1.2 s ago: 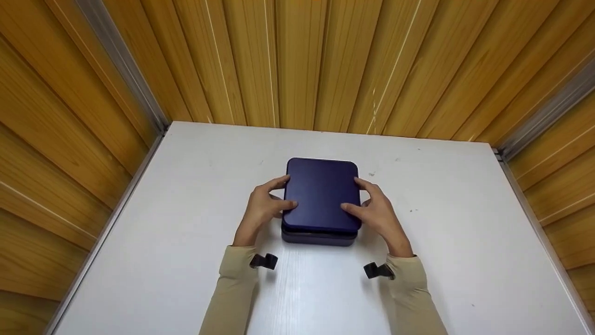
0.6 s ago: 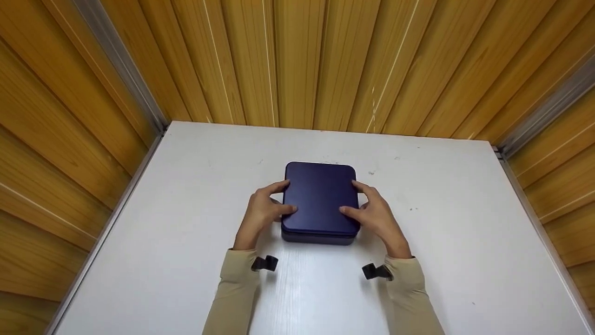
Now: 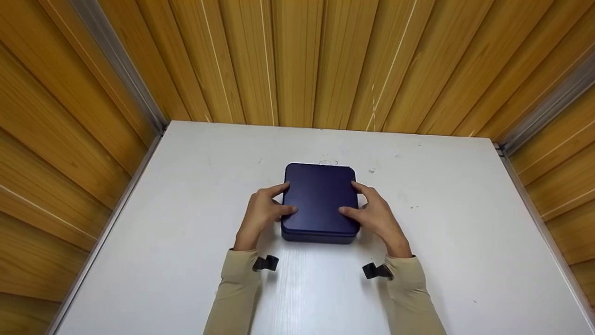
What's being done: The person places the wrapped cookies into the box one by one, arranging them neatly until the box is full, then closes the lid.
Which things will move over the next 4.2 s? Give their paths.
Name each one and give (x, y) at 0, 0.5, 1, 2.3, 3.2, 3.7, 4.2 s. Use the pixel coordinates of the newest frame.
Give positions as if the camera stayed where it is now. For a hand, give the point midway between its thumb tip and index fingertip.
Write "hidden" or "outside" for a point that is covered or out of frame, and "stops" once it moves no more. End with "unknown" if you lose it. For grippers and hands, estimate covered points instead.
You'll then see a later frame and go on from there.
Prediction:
left hand: (297, 198) (297, 201) (298, 200) (299, 178) stops
right hand: (353, 199) (351, 200) (351, 199) (350, 181) stops

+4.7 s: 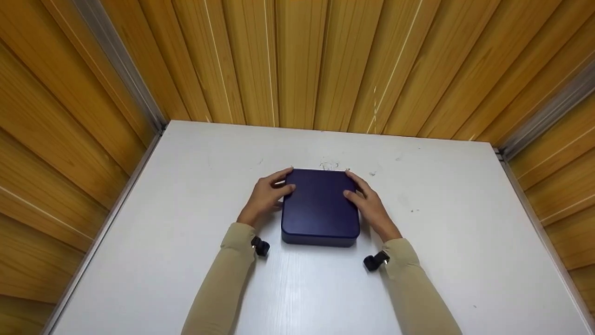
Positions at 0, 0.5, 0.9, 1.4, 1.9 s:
left hand: (299, 180) (298, 180) (297, 190) (295, 212) (294, 214)
right hand: (350, 184) (351, 184) (351, 191) (352, 214) (353, 217)

